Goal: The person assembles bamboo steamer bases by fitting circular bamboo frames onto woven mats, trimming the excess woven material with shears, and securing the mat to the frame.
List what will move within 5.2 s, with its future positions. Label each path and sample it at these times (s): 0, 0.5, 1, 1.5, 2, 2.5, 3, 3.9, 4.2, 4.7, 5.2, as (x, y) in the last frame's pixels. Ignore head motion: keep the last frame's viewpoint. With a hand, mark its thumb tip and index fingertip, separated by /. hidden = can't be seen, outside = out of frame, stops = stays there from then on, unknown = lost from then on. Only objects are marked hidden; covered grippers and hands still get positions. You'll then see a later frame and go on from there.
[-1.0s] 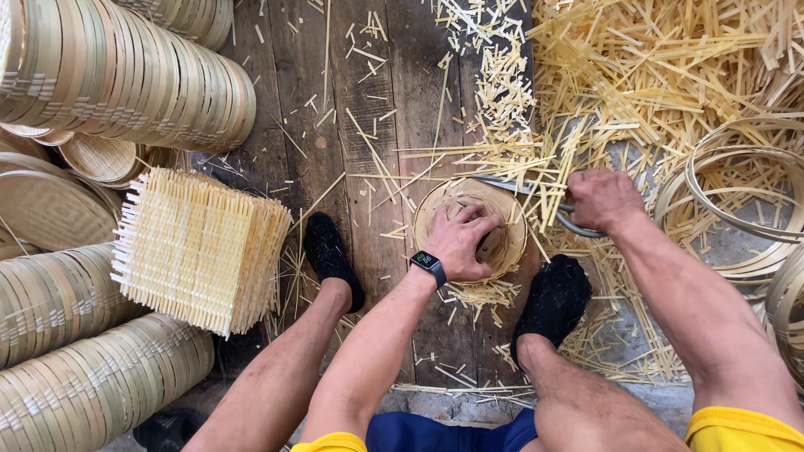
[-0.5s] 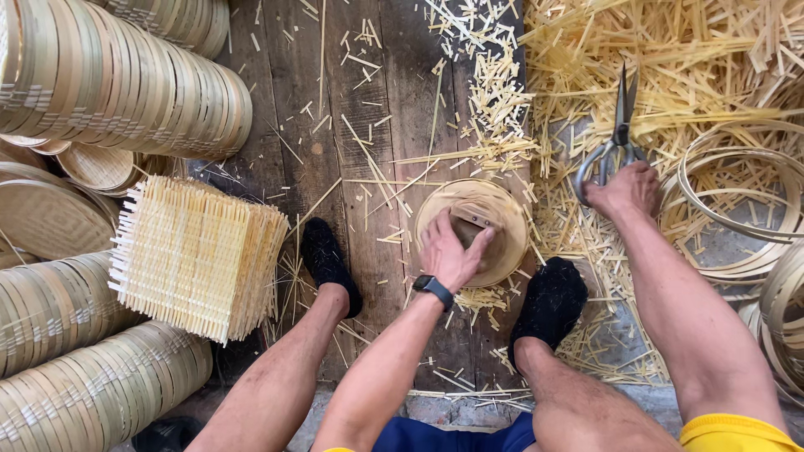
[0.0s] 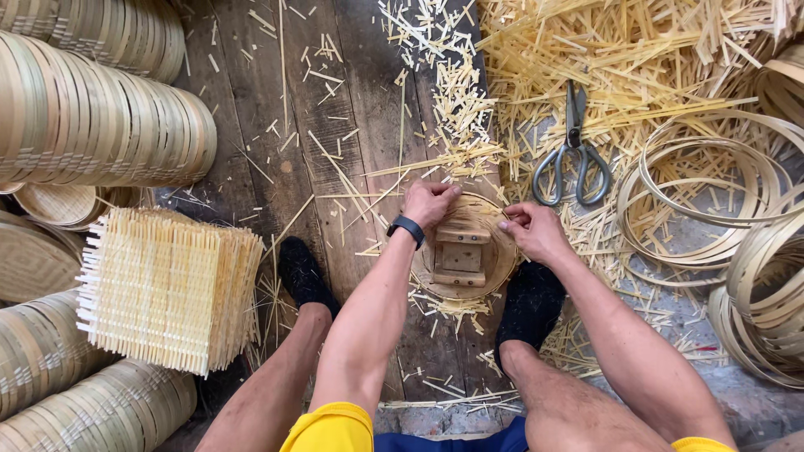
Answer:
round wooden mold with block handle: (461, 249) (461, 249) (460, 249) (455, 242) (453, 239) (452, 231) (456, 227) (507, 226) (468, 227) (442, 216) (440, 211)
round woven bamboo tray: (461, 247) (459, 249) (460, 249) (455, 243) (453, 239) (431, 225) (437, 214) (366, 49) outside outside hidden
square woven bamboo mat: (151, 291) (151, 291) (151, 291) (151, 291) (151, 291) (151, 291) (151, 291) (151, 291) (151, 291) (139, 304) (96, 298)
left hand: (456, 189)/(449, 190) (442, 184)/(438, 185) (414, 235)/(405, 231) (428, 272)/(430, 268) (443, 282)/(443, 279) (410, 247)/(406, 222) (405, 232)/(412, 212) (361, 189)/(368, 181) (431, 220)/(432, 215) (239, 272)/(177, 253) (133, 285)/(142, 280)
right hand: (500, 226)/(509, 216) (501, 228)/(512, 224) (508, 242)/(515, 237) (500, 245)/(502, 248) (502, 250)/(504, 250) (449, 258)/(494, 195) (463, 235)/(466, 210) (540, 228)/(519, 212) (511, 223)/(483, 212) (494, 233)/(489, 236) (497, 233)/(494, 239)

